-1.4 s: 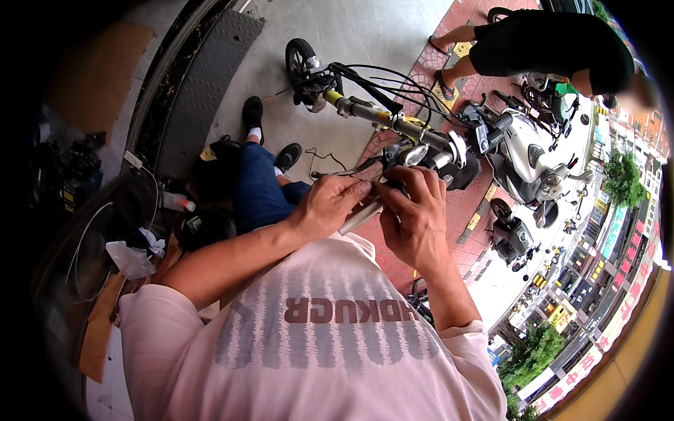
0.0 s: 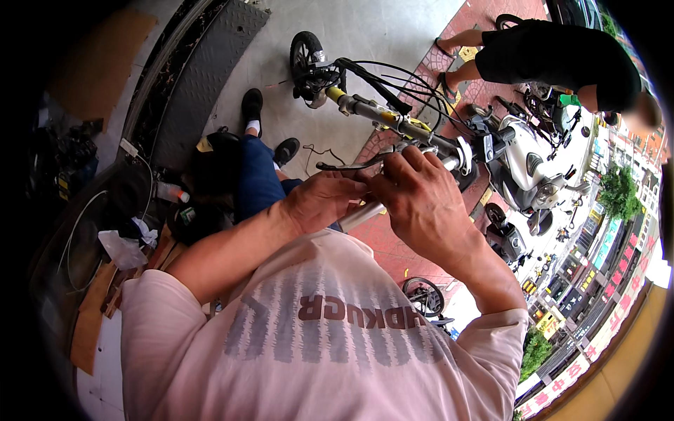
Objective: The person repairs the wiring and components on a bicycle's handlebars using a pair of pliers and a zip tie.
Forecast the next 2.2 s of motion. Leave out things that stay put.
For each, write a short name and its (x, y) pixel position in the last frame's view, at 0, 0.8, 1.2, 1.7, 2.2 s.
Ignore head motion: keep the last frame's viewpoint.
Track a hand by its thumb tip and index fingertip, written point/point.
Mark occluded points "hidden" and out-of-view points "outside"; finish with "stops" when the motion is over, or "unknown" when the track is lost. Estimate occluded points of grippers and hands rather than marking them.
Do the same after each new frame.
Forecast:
left hand: (357, 182)/(376, 180) (383, 215)/(395, 177) (379, 223)/(394, 166) (379, 221)/(394, 162) (377, 223)/(393, 160)
right hand: (389, 195)/(380, 181) (414, 169)/(410, 163) (414, 171)/(410, 166) (416, 172)/(413, 166) (418, 170)/(416, 161)

